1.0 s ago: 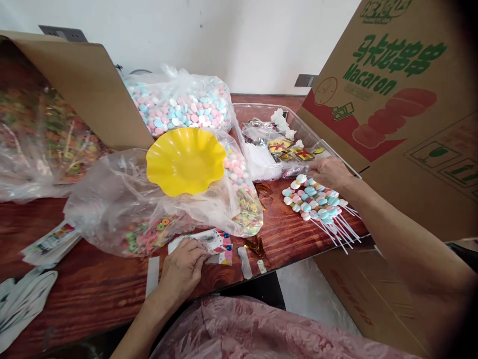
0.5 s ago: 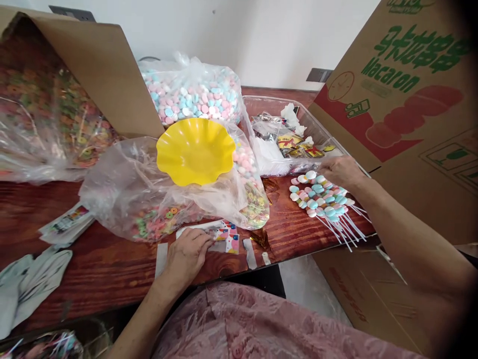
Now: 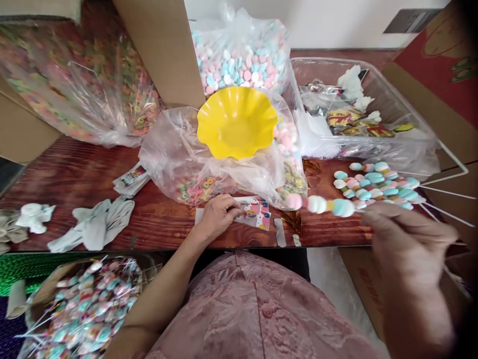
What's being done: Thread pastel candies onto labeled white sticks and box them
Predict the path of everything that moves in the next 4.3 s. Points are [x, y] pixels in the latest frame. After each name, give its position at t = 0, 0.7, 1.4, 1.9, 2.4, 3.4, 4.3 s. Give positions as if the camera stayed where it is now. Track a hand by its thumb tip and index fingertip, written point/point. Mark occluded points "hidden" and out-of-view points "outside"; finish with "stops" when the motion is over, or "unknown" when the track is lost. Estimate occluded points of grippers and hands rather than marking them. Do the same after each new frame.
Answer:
pastel candy skewer on white stick: [321, 204] [275, 218] [265, 223] [268, 220] [259, 223] [247, 218] [247, 226]
clear printed candy wrapper: [249, 212] [250, 215] [248, 219] [248, 221] [245, 222] [245, 221] [247, 228]
left hand: [241, 209]/[240, 213] [242, 212]/[240, 216] [242, 218]/[242, 220] [246, 221]/[247, 212] [244, 224]/[240, 221] [249, 229]/[244, 225] [258, 236]/[251, 231]
right hand: [350, 218]/[353, 217] [305, 231]/[303, 232] [296, 235]/[293, 234] [299, 230]/[298, 230] [290, 231]/[287, 230] [266, 217]/[264, 221] [257, 224]/[255, 232]

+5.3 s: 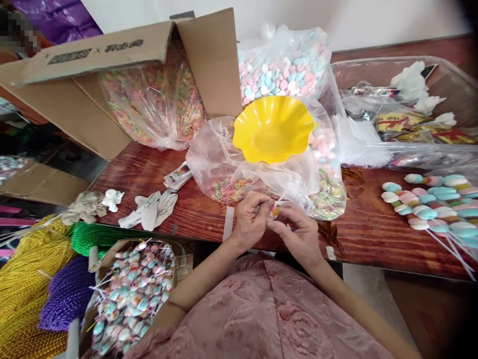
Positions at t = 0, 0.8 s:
pastel candy skewer on white stick: [269, 214] [281, 238]
clear printed candy wrapper: [269, 215] [281, 242]
left hand: [274, 202]/[273, 209] [290, 225]/[288, 227]
right hand: [273, 217]/[275, 210] [285, 212]/[283, 213]

